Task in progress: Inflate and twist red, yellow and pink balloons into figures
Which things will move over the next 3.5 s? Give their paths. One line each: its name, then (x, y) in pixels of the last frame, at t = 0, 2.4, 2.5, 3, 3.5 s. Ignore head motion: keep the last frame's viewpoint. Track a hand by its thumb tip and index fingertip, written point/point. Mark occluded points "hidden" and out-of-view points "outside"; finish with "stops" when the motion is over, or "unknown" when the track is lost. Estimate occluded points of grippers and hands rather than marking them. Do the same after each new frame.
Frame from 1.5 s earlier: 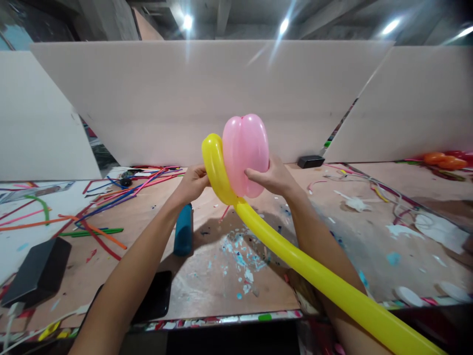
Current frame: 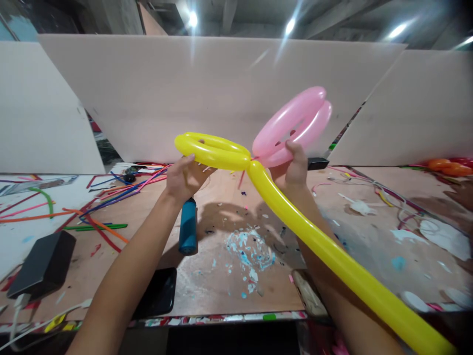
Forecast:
long yellow balloon: (263, 183) hidden (228, 208) (234, 210) (232, 211)
twisted pink balloon: (293, 127) (238, 150) (241, 148) (246, 146) (239, 149)
right hand: (283, 142)/(270, 134) (231, 165)/(245, 155) (230, 167)/(247, 156) (236, 165)/(250, 153) (226, 170)/(237, 156)

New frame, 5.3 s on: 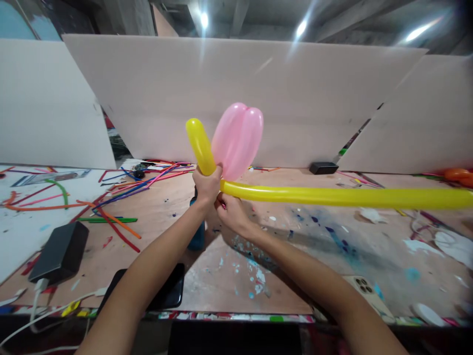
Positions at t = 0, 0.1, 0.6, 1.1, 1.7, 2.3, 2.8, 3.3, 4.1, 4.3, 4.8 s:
long yellow balloon: (248, 192) (247, 191) (236, 193) (248, 190) (240, 193) (236, 198) (250, 203) (243, 195) (254, 193) (257, 190) (295, 188)
twisted pink balloon: (237, 141) (240, 149) (231, 135) (244, 122) (204, 128) (206, 137) (231, 147) (266, 171) (230, 174) stops
left hand: (221, 163)/(215, 164) (222, 167)/(215, 166) (225, 160)/(220, 156) (237, 160)/(236, 159) (240, 164)/(241, 167) (235, 169)/(237, 173) (248, 189)/(249, 181) (243, 187)/(236, 188) (233, 193)/(233, 186) (237, 192)/(238, 191) (251, 194)/(249, 193)
right hand: (216, 202)/(213, 207) (219, 200)/(218, 203) (235, 178)/(233, 184) (244, 169)/(243, 174) (241, 171)/(238, 178) (239, 178)/(244, 187) (232, 179)/(239, 164) (260, 173)/(260, 173) (253, 200)/(254, 190) (244, 193)/(245, 194) (253, 195)/(248, 179)

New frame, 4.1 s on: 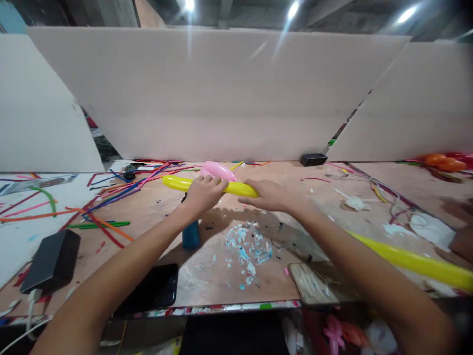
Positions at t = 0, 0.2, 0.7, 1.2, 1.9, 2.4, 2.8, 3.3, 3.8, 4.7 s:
long yellow balloon: (244, 190) (246, 188) (282, 185) (245, 184) (248, 182) (270, 160) (272, 167) (243, 158) (250, 161) (252, 161)
left hand: (223, 192)/(223, 185) (228, 191)/(229, 190) (239, 193)/(238, 191) (235, 182)/(234, 184) (234, 184)/(233, 177) (229, 169)/(226, 162) (231, 171)/(228, 163) (231, 159)/(231, 157) (231, 163)/(231, 156) (235, 168)/(236, 156)
right hand: (242, 198)/(244, 187) (233, 192)/(235, 192) (243, 193)/(238, 178) (244, 192)/(243, 185) (248, 187)/(241, 174) (222, 330)/(209, 318) unknown

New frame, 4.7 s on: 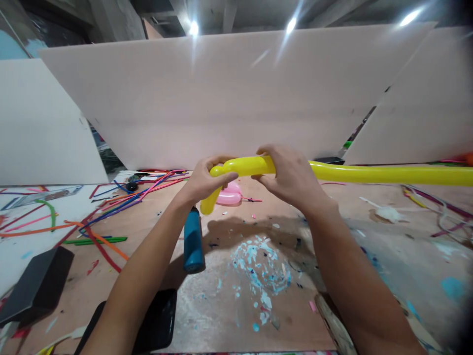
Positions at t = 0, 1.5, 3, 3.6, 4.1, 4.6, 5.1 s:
long yellow balloon: (259, 166) (226, 164) (214, 163) (213, 162) (212, 162) (216, 163) (216, 163)
left hand: (238, 174)/(239, 161) (211, 146)/(224, 135) (227, 165)/(223, 154) (229, 160)/(216, 155) stops
right hand: (257, 174)/(255, 156) (233, 189)/(236, 173) (232, 183)/(232, 175) (234, 179)/(230, 171) (236, 179)/(236, 175) stops

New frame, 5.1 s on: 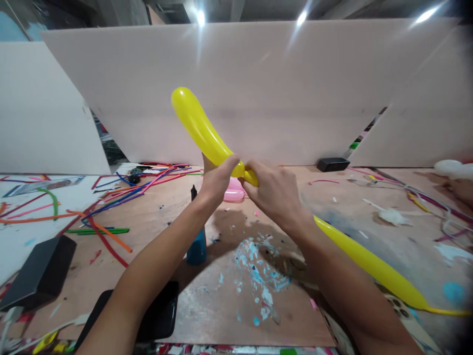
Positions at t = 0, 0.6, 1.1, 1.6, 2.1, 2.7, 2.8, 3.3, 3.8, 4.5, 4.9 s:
long yellow balloon: (223, 158) (221, 153) (214, 149) (207, 149) (207, 144) (216, 145) (218, 146) (215, 141) (211, 144) (228, 143) (230, 147)
left hand: (237, 154)/(224, 149) (239, 158)/(234, 139) (233, 153)/(230, 137) (224, 155)/(222, 120) (235, 152)/(231, 126) (213, 147)/(225, 130) (210, 147)/(221, 126) (226, 157)/(233, 135) (229, 148)/(228, 136) (237, 148)/(235, 139) (231, 149)/(236, 139)
right hand: (245, 178)/(243, 170) (248, 181)/(245, 172) (256, 186)/(246, 163) (243, 187)/(248, 159) (248, 169)/(250, 149) (244, 156)/(253, 159) (248, 151)/(246, 158) (241, 162)/(237, 172) (231, 170)/(235, 183) (239, 168)/(238, 174) (235, 173)/(235, 175)

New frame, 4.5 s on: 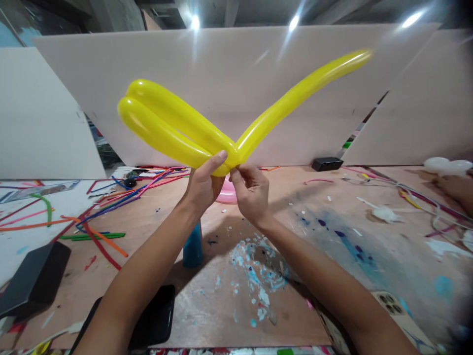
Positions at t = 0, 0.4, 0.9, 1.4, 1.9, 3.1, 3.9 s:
long yellow balloon: (220, 146) (223, 149) (224, 153) (225, 154) (219, 159) (231, 164) (227, 162)
left hand: (229, 151)/(228, 142) (224, 152)/(229, 142) (221, 154)/(223, 148) (218, 146)/(215, 142) (215, 149)/(214, 149) (229, 151)/(223, 144) (239, 158)/(240, 158)
right hand: (232, 170)/(232, 175) (228, 175)/(229, 177) (226, 179)/(230, 185) (242, 157)/(245, 163) (237, 162)/(235, 162) (231, 164)/(230, 175) (236, 168)/(235, 177)

